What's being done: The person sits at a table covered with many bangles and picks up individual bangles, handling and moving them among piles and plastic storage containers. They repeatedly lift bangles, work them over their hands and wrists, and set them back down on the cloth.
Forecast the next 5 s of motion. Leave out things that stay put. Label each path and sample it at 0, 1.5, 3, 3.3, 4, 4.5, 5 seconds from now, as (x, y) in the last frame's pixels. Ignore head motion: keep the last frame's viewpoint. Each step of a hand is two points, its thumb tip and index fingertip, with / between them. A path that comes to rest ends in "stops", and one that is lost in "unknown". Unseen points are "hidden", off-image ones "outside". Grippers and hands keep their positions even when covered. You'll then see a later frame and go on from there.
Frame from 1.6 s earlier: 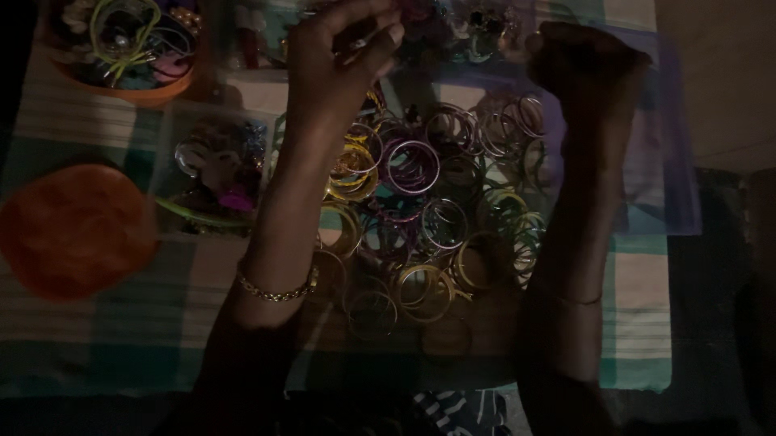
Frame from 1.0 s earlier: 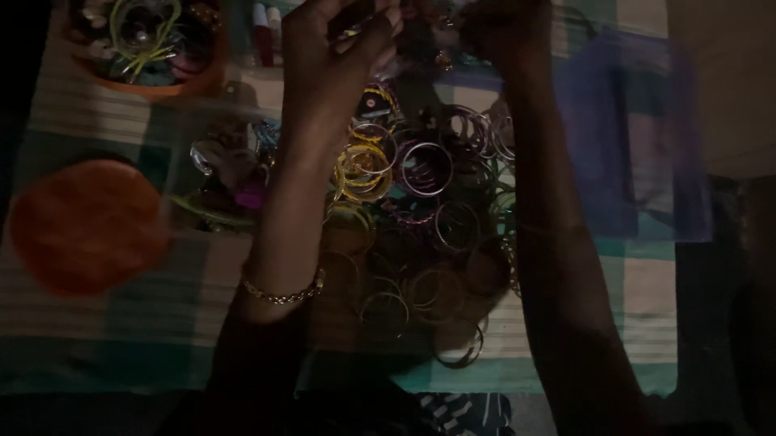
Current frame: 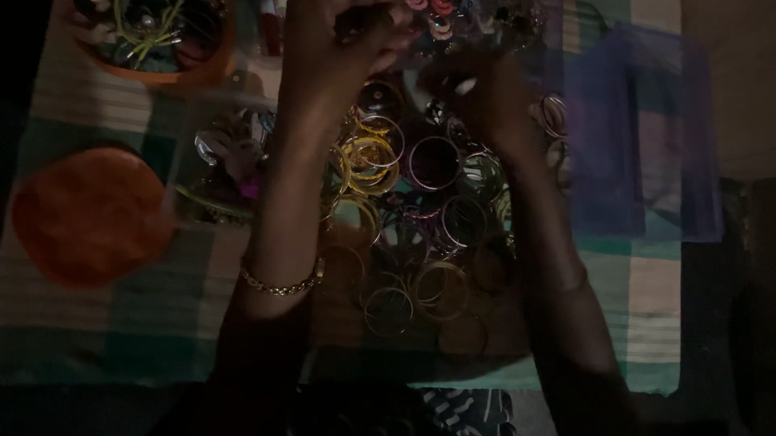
left hand: (391, 15)/outside (430, 62)/(429, 46) (450, 92)/(449, 80) (447, 101)/(445, 84) (420, 70)/(425, 54) (414, 66)/(420, 50) (407, 58)/(414, 45)
right hand: (436, 89)/(430, 77) (402, 165)/(392, 151) (480, 91)/(479, 75) (483, 98)/(481, 77) (489, 36)/(492, 41) (497, 30)/(503, 33) (473, 39)/(455, 38)

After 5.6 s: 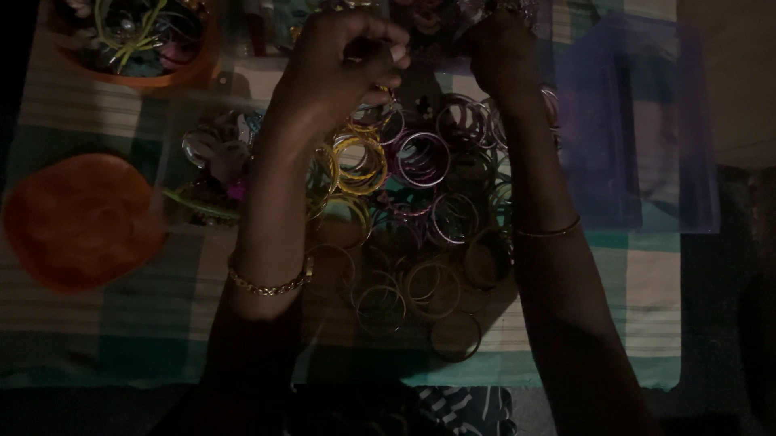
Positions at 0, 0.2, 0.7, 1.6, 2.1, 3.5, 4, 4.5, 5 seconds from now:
right hand: (483, 42)/(466, 43) (481, 44)/(462, 42) (483, 63)/(480, 54) (439, 71)/(428, 63) (467, 46)/(466, 44) (460, 75)/(455, 75) (451, 70)/(455, 75) (427, 46)/(419, 39) (436, 34)/(434, 25)

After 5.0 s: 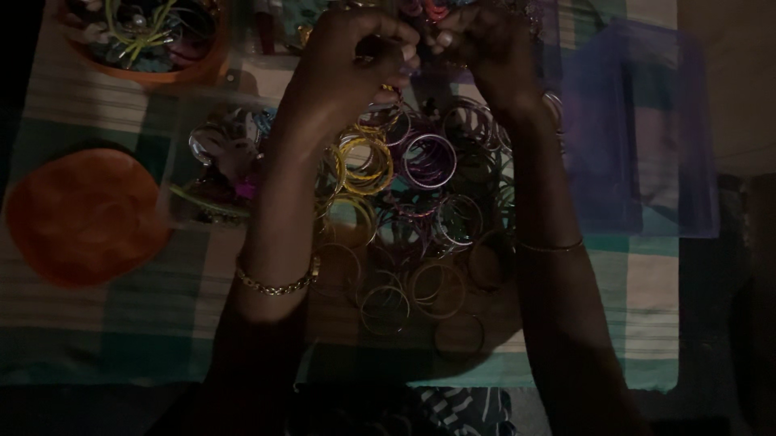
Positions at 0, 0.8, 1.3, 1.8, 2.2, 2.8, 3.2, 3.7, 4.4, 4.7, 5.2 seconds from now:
left hand: (403, 50)/(410, 43) (401, 49)/(408, 38) (408, 49)/(407, 41) (409, 45)/(410, 38) (408, 51)/(410, 45) (447, 90)/(445, 88) (494, 122)/(492, 119) (465, 133)/(461, 122) (449, 130)/(448, 113) (436, 117)/(437, 100) (399, 85)/(408, 69)
right hand: (446, 39)/(444, 31) (447, 43)/(449, 31) (437, 64)/(433, 63) (427, 93)/(413, 85) (438, 48)/(430, 44) (531, 112)/(526, 107) (506, 172)/(501, 166) (490, 146)/(477, 153) (500, 160)/(494, 152) (426, 204)/(414, 175) (401, 221)/(392, 201)

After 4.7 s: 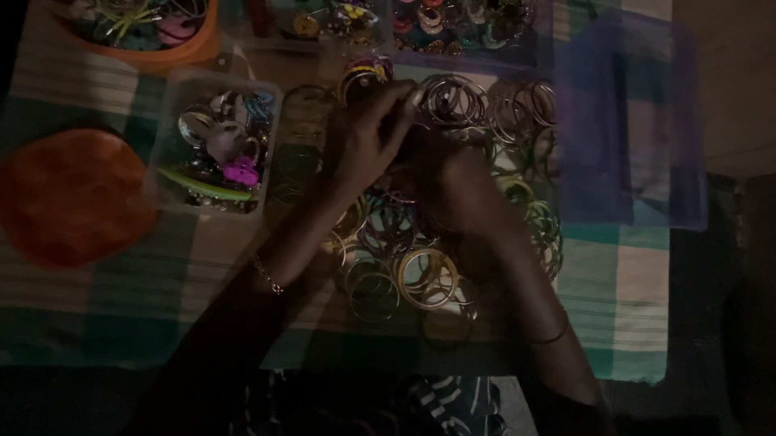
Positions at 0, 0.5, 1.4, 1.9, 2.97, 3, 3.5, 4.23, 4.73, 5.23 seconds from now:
thin dark hair clip: hidden hidden (424, 100) (356, 3) hidden hidden hidden hidden hidden hidden
left hand: (412, 104)/(413, 87) (377, 72)/(385, 58) (410, 101)/(412, 83) (352, 68)/(338, 43) (343, 67)/(340, 40) (338, 63)/(335, 36) (301, 84)/(305, 71) (304, 81)/(301, 64) (351, 82)/(357, 72) (386, 96)/(384, 75)
right hand: (403, 186)/(391, 159) (382, 203)/(373, 184) (451, 116)/(446, 100) (383, 18)/(377, 5) (411, 73)/(406, 61) (418, 80)/(412, 67) (426, 96)/(423, 86) (413, 105)/(415, 94) (410, 109)/(409, 86) (406, 110)/(402, 94)

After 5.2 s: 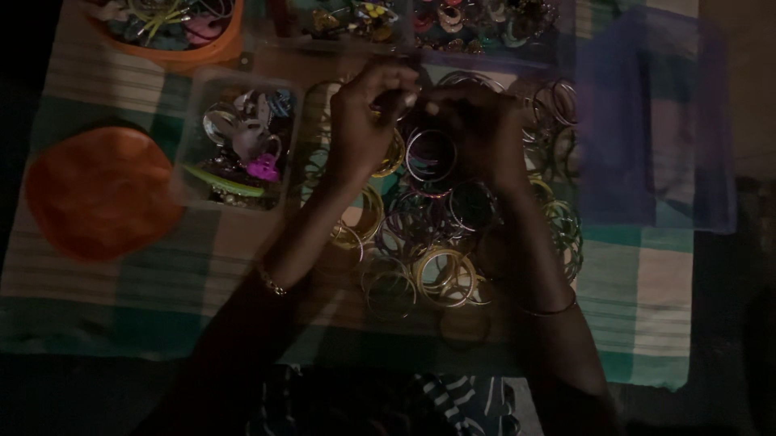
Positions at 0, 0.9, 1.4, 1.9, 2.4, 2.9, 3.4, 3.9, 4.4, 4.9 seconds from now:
left hand: (412, 96)/(411, 75) (357, 76)/(354, 34) (325, 68)/(291, 15) (305, 71)/(293, 14) (338, 81)/(340, 78) (332, 78)/(322, 58) (335, 95)/(331, 58) (336, 91)/(338, 88) (342, 87)/(343, 71) (380, 77)/(377, 54)
right hand: (432, 111)/(428, 95) (386, 50)/(381, 35) unknown

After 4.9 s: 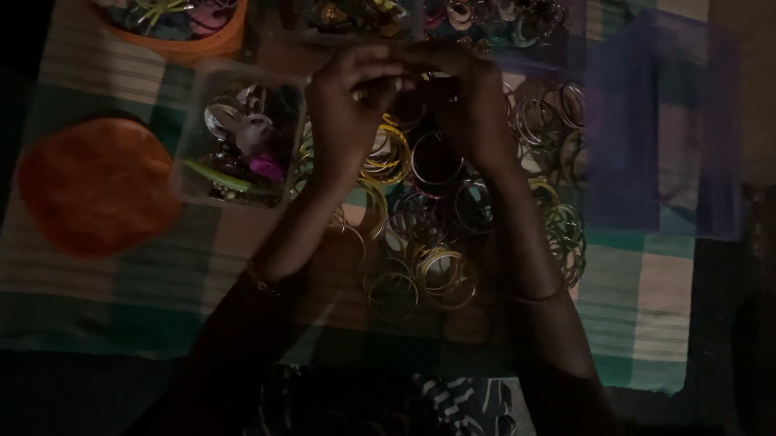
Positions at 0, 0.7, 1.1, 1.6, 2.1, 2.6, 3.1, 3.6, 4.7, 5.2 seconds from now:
left hand: (391, 77)/(389, 54) (405, 80)/(395, 54) (401, 75)/(393, 55) (405, 76)/(391, 46) (409, 72)/(396, 49) (410, 76)/(400, 54) (404, 76)/(403, 47) (366, 64)/(382, 29) (359, 67)/(383, 40) (420, 84)/(426, 67)
right hand: (416, 89)/(399, 51) (436, 67)/(431, 57) (426, 67)/(424, 55) (427, 67)/(424, 55) (418, 81)/(417, 69) (420, 88)/(416, 70) (446, 101)/(444, 81) (454, 26)/(447, 24) (492, 62)/(487, 53) (444, 162)/(422, 149)

